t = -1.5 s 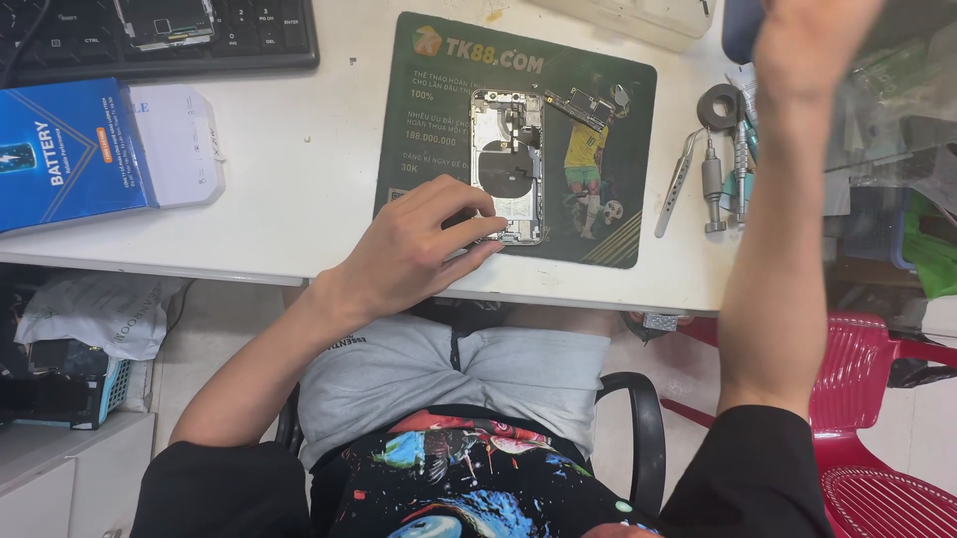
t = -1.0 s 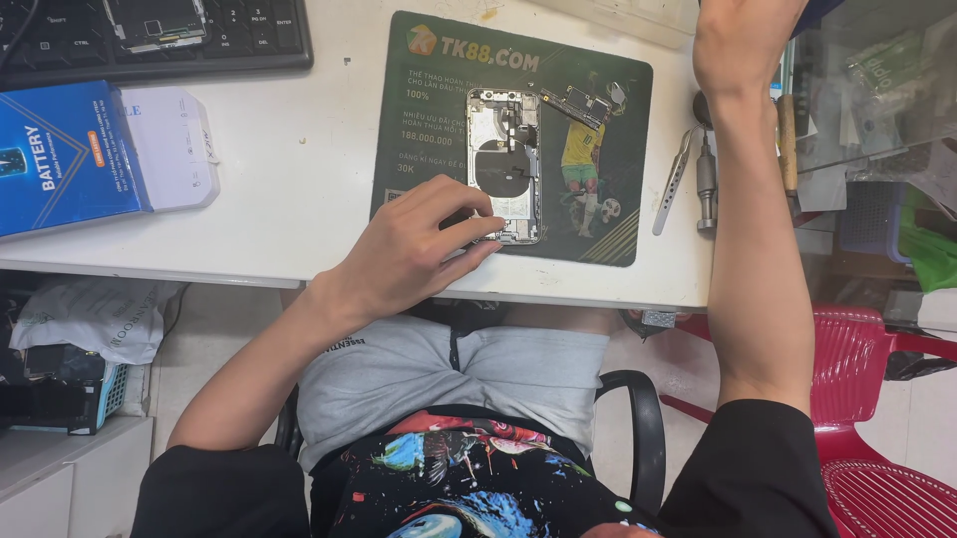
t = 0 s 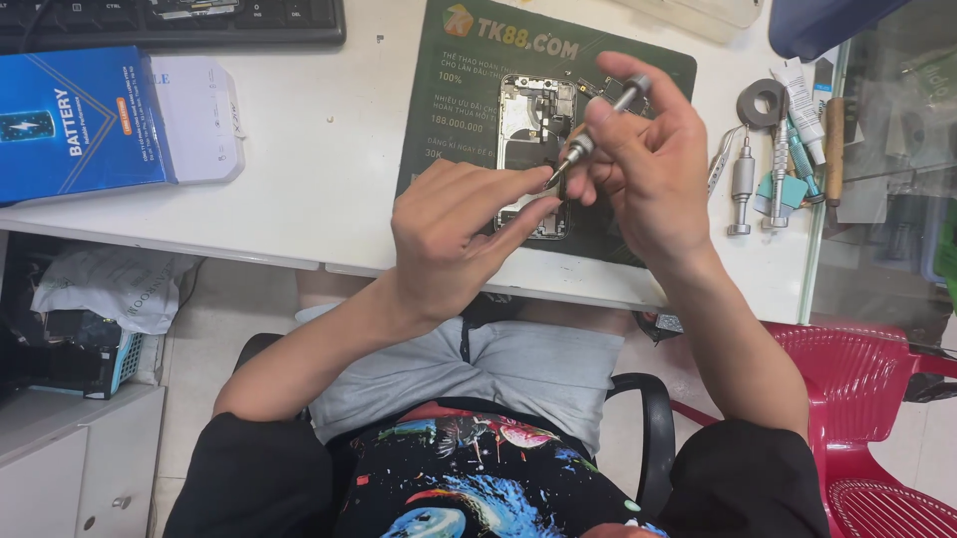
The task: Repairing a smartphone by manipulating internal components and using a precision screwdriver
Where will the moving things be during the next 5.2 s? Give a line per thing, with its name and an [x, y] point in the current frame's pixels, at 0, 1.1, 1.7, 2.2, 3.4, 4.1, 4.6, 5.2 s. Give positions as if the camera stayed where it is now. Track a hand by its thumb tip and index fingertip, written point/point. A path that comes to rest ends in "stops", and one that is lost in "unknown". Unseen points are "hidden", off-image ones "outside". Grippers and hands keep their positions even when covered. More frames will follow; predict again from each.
silver precision screwdriver: [601, 126] [763, 159] [808, 160] [767, 170] stops
gray precision screwdriver: [743, 181] [743, 181] [743, 181] [745, 181] [592, 129] [588, 132] stops
left hand: [558, 198]/[545, 178] [520, 182]/[513, 194] [520, 179]/[511, 192] [521, 174]/[504, 196] [525, 176]/[502, 200] [525, 176]/[501, 198] [522, 177]/[505, 192] [525, 180]/[505, 190]
right hand: [593, 107]/[602, 64] [747, 160]/[779, 112] [794, 153]/[802, 158] [740, 186]/[766, 204] [570, 127]/[606, 67] [564, 131]/[600, 71] stops

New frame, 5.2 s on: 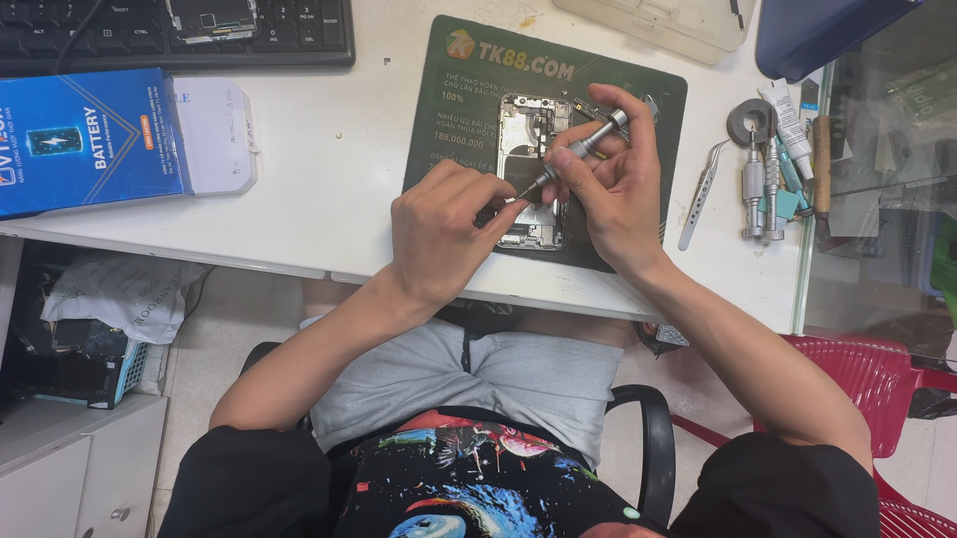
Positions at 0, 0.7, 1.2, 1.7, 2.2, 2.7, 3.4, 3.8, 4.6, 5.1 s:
gray precision screwdriver: [573, 152] [585, 153] [588, 150] [591, 181] [586, 185] stops
left hand: [523, 194]/[503, 203] [489, 189]/[491, 178] [493, 191]/[494, 185] [526, 247]/[514, 216] [525, 247]/[508, 223] [517, 243]/[514, 221] [517, 245]/[516, 223] stops
right hand: [556, 152]/[591, 100] [562, 155]/[607, 98] [567, 150]/[613, 97] [574, 174]/[613, 125] [568, 179]/[604, 130] stops

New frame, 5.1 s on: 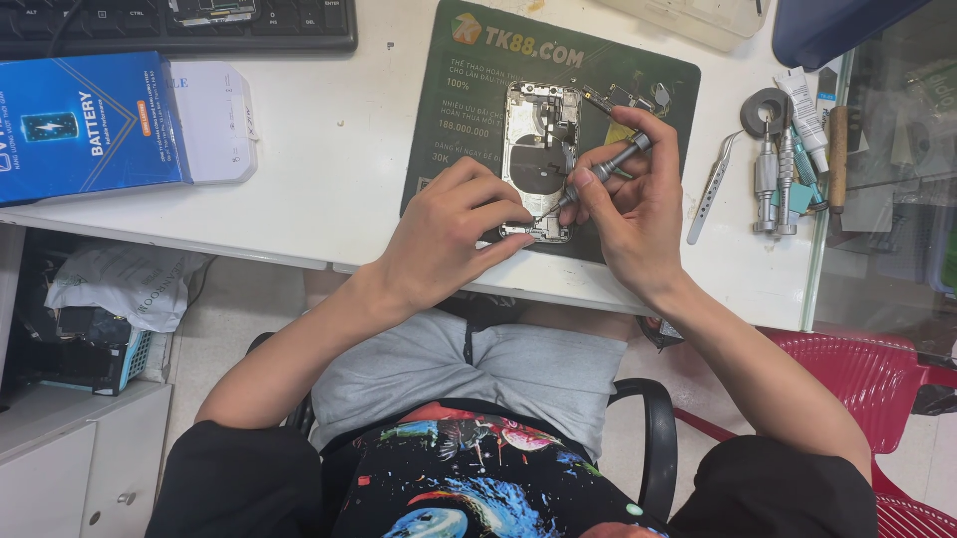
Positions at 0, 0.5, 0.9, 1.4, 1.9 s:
left hand: [523, 234]/[527, 220] [525, 235]/[526, 220] [525, 235]/[526, 220] [525, 234]/[526, 221] [544, 217]/[526, 212]

